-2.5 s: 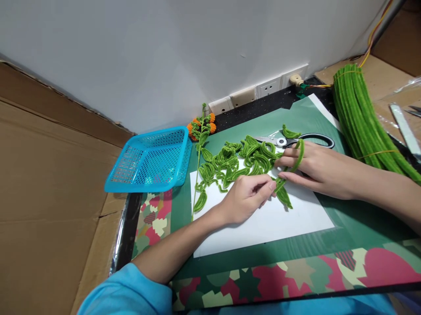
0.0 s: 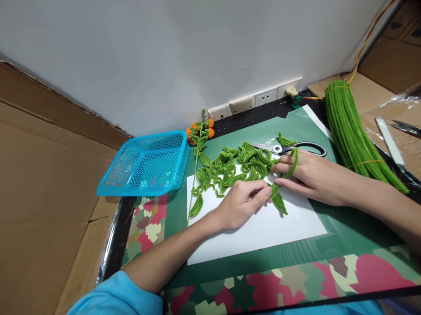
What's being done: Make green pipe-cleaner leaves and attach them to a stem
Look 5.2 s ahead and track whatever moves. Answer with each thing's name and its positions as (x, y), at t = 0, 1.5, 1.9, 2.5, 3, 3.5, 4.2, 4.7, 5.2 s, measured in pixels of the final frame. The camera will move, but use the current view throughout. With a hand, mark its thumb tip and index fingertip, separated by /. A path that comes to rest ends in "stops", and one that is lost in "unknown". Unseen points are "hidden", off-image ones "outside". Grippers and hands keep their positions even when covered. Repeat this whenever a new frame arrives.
green pipe cleaner: (293, 166) (295, 166) (296, 165) (296, 165) (297, 164) (297, 164) (293, 163) (292, 159) (311, 168)
green pipe-cleaner leaf: (279, 202) (279, 202) (279, 202) (279, 202) (278, 196) (277, 194) (277, 194) (277, 194) (274, 186)
left hand: (274, 189)/(265, 206) (276, 190)/(266, 208) (275, 190)/(268, 207) (275, 190)/(267, 207) (274, 190)/(270, 207) (274, 190)/(269, 206) (271, 188)/(266, 205) (271, 186)/(264, 203) (268, 180)/(256, 200)
right hand: (275, 181)/(276, 182) (276, 181)/(277, 182) (277, 181)/(278, 182) (278, 180)/(277, 181) (278, 181)/(278, 180) (278, 181)/(279, 181) (275, 179)/(279, 180) (275, 176)/(278, 177) (283, 166)/(289, 177)

